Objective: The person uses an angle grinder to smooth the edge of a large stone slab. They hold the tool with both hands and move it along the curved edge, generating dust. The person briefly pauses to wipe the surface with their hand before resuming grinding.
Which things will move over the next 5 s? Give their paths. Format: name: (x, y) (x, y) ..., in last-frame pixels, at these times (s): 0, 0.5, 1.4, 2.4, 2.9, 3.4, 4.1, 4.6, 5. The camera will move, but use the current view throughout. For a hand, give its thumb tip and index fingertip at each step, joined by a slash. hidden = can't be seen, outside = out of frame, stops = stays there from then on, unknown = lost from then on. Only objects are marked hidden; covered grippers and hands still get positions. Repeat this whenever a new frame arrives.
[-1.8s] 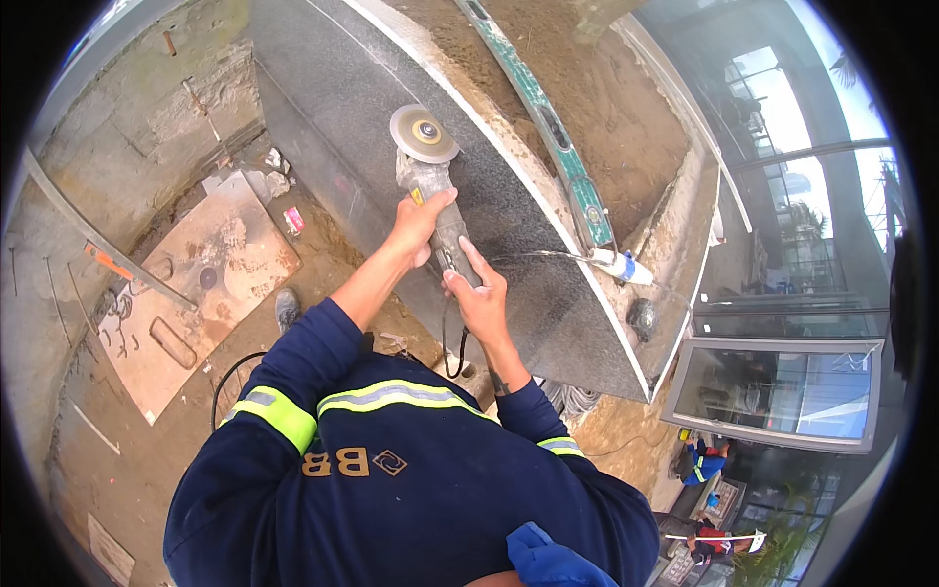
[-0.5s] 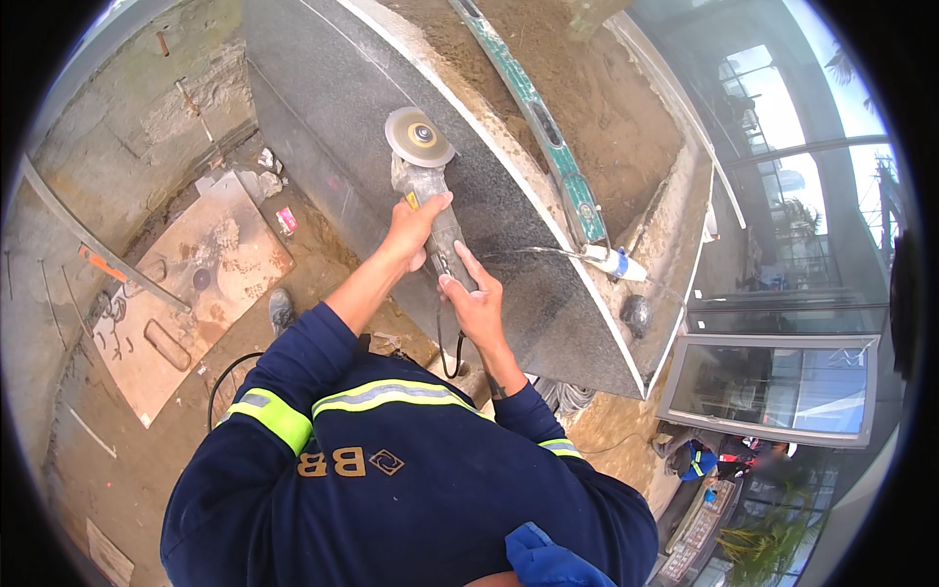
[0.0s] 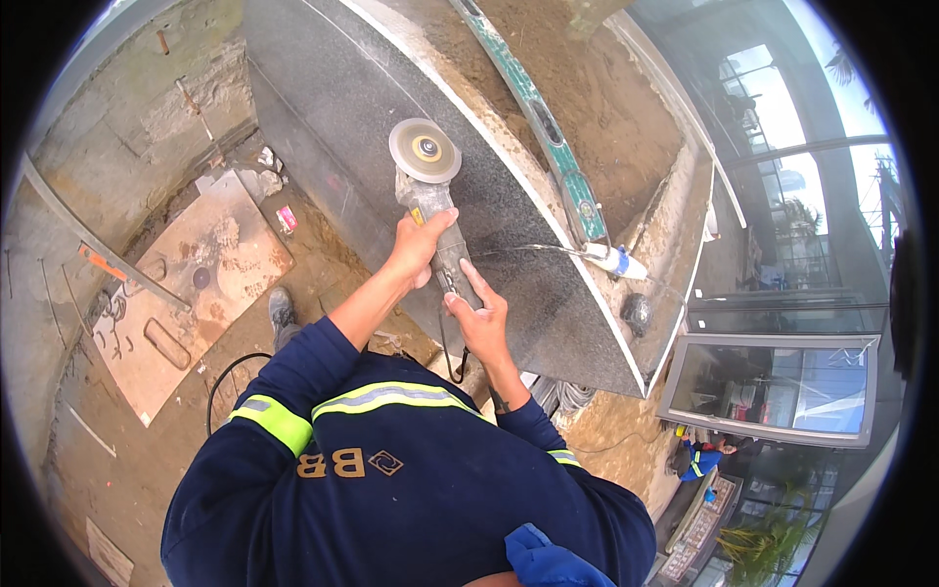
grey angle grinder: (434, 211) (435, 207) (441, 222) (443, 222) (445, 227) (444, 209) (448, 226) (448, 214) (453, 230)
left hand: (453, 213)/(447, 212) (454, 208)/(451, 209) (458, 224)/(454, 223) (459, 221)/(455, 220) (463, 229)/(458, 229) (461, 208)/(457, 208) (466, 232)/(462, 231) (464, 215)/(460, 214) (470, 231)/(464, 229)
right hand: (449, 297)/(461, 261) (447, 294)/(458, 257) (454, 311)/(464, 277) (458, 306)/(469, 271) (460, 314)/(473, 279) (455, 290)/(468, 254) (461, 319)/(472, 283) (460, 299)/(473, 263) (468, 315)/(481, 281)

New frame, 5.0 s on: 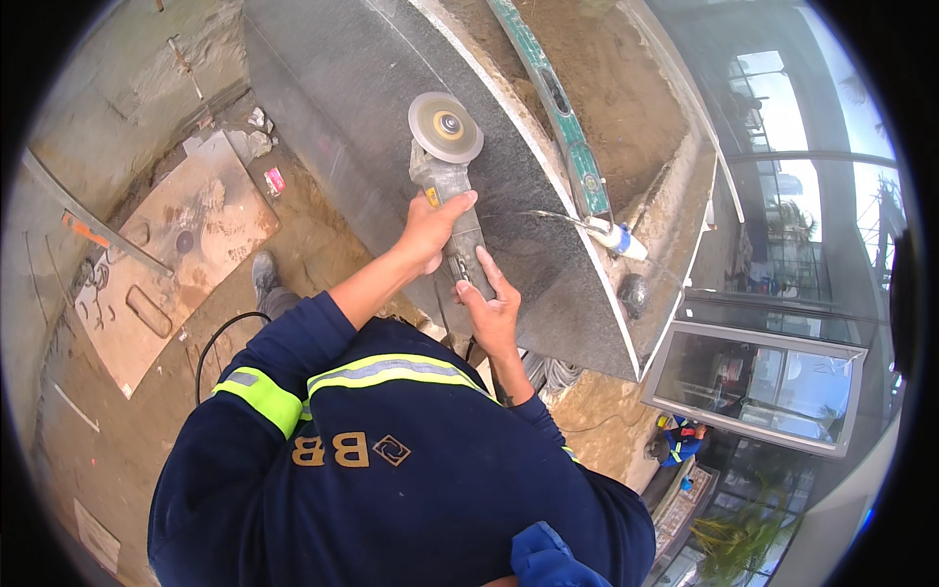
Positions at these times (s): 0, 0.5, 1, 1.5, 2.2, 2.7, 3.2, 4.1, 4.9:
grey angle grinder: (450, 192) (449, 177) (452, 190) (456, 202) (449, 183) (450, 212) (448, 185) (210, 165) (113, 238)
black power cord: (519, 213) (519, 213) (519, 213) (519, 213) (519, 213) (519, 213) (519, 213) (519, 213) outside
left hand: (469, 194)/(461, 193) (472, 180)/(459, 177) (471, 195)/(462, 191) (474, 209)/(462, 202) (467, 183)/(460, 185) (469, 218)/(464, 216) (465, 188)/(460, 191) (201, 142)/(228, 143) (98, 227)/(121, 208)
right hand: (461, 283)/(477, 248) (462, 270)/(475, 233) (463, 287)/(476, 250) (464, 299)/(479, 263) (457, 274)/(472, 236) (459, 308)/(473, 273) (454, 280)/(469, 243) (535, 260)/(547, 256) (413, 3)/outside

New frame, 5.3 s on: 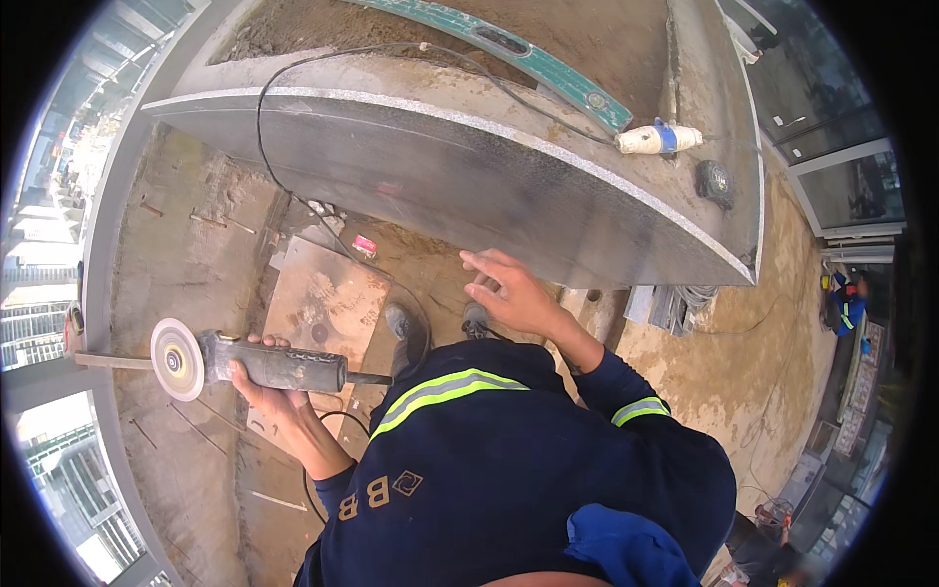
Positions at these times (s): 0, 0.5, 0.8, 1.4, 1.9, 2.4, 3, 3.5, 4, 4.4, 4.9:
grey angle grinder: (242, 361) (303, 313) (302, 332) (324, 332) (354, 332) (441, 316) (498, 299) (483, 256) (484, 238) (486, 230) (485, 228)
left hand: (230, 362)/(241, 339) (295, 320)/(308, 290) (294, 333)/(311, 306) (334, 337)/(359, 321) (365, 343)/(390, 328) (466, 342)/(471, 322) (525, 314)/(521, 301) (504, 277)/(507, 260) (504, 247)/(505, 235) (507, 236)/(505, 225) (504, 233)/(506, 224)
right hand: (470, 290)/(460, 255) (509, 288)/(505, 248) (468, 350)/(460, 298) (390, 411)/(386, 347) (395, 418)/(404, 357) (476, 411)/(480, 358) (541, 384)/(532, 333) (509, 355)/(519, 295) (518, 325)/(520, 265) (519, 312)/(524, 249) (518, 310)/(519, 256)

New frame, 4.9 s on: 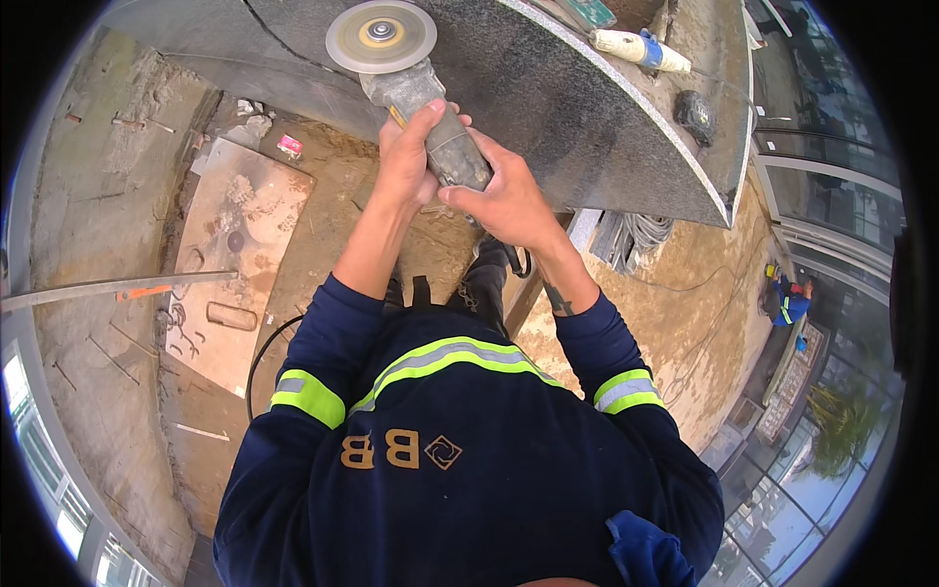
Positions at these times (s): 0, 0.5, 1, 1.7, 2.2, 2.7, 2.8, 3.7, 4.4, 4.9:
grey angle grinder: (412, 95) (413, 94) (411, 88) (398, 76) (387, 64) (405, 82) (409, 85) (395, 62) (427, 96) (424, 90)
left hand: (436, 102)/(440, 98) (435, 101)/(441, 97) (433, 97)/(440, 95) (420, 86)/(425, 83) (406, 69)/(417, 70) (427, 89)/(435, 88) (433, 93)/(440, 92) (415, 64)/(422, 65) (455, 107)/(455, 103) (450, 102)/(449, 97)
right hand: (442, 196)/(451, 134) (440, 193)/(454, 128) (438, 187)/(455, 123) (423, 172)/(438, 112) (413, 155)/(422, 105) (434, 174)/(439, 113) (439, 180)/(446, 118) (423, 143)/(427, 89) (458, 195)/(470, 127) (455, 184)/(462, 121)

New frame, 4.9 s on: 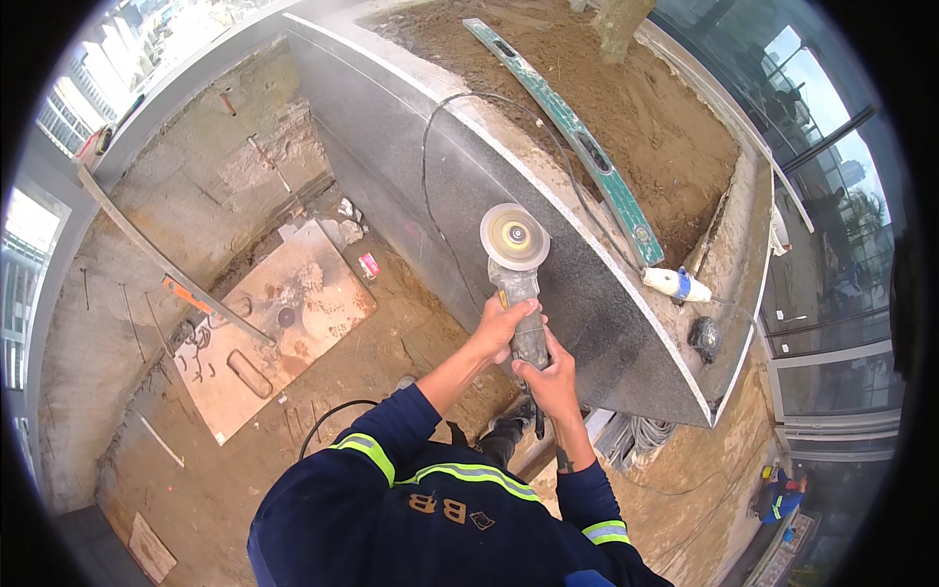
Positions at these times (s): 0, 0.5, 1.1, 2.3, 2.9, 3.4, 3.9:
grey angle grinder: (518, 286) (510, 264) (519, 288) (516, 270) (530, 302) (525, 293) (524, 281)
left hand: (533, 302)/(532, 296) (523, 279)/(525, 276) (532, 302)/(534, 298) (530, 283)/(530, 280) (544, 319)/(541, 311) (540, 307)/(538, 301) (538, 294)/(536, 290)
right hand: (517, 364)/(535, 319) (507, 341)/(525, 300) (517, 366)/(539, 321) (515, 347)/(529, 305) (525, 382)/(547, 336) (522, 372)/(542, 329) (522, 358)/(540, 314)

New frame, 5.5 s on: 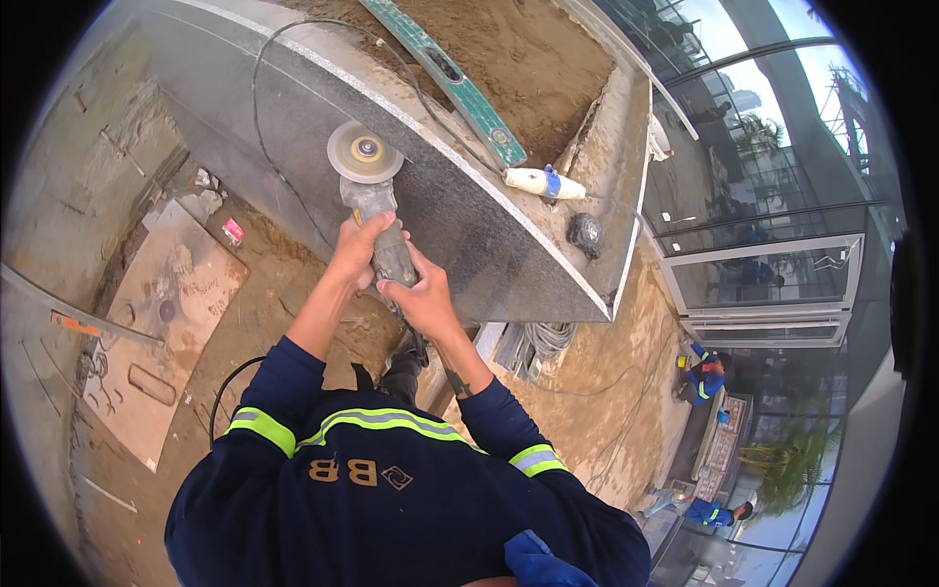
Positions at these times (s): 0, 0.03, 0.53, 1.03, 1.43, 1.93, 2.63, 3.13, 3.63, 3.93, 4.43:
grey angle grinder: (373, 204) (374, 204) (392, 228) (386, 219) (367, 199) (386, 224) (392, 224) (384, 207) (398, 230) stops
left hand: (390, 215)/(392, 214) (390, 215)/(392, 214) (411, 243)/(411, 237) (399, 235)/(400, 231) (369, 206)/(378, 214) (394, 238)/(396, 238) (408, 241)/(408, 237) (401, 220)/(401, 219) (414, 248)/(412, 244) (406, 237)/(406, 236) (408, 237)/(408, 238)
right hand: (382, 284)/(399, 235) (383, 284)/(399, 235) (403, 314)/(420, 261) (392, 306)/(411, 255) (373, 283)/(394, 230) (391, 312)/(413, 260) (399, 309)/(421, 259) (393, 292)/(412, 241) (406, 317)/(429, 265) (402, 311)/(422, 257) (407, 310)/(426, 254)

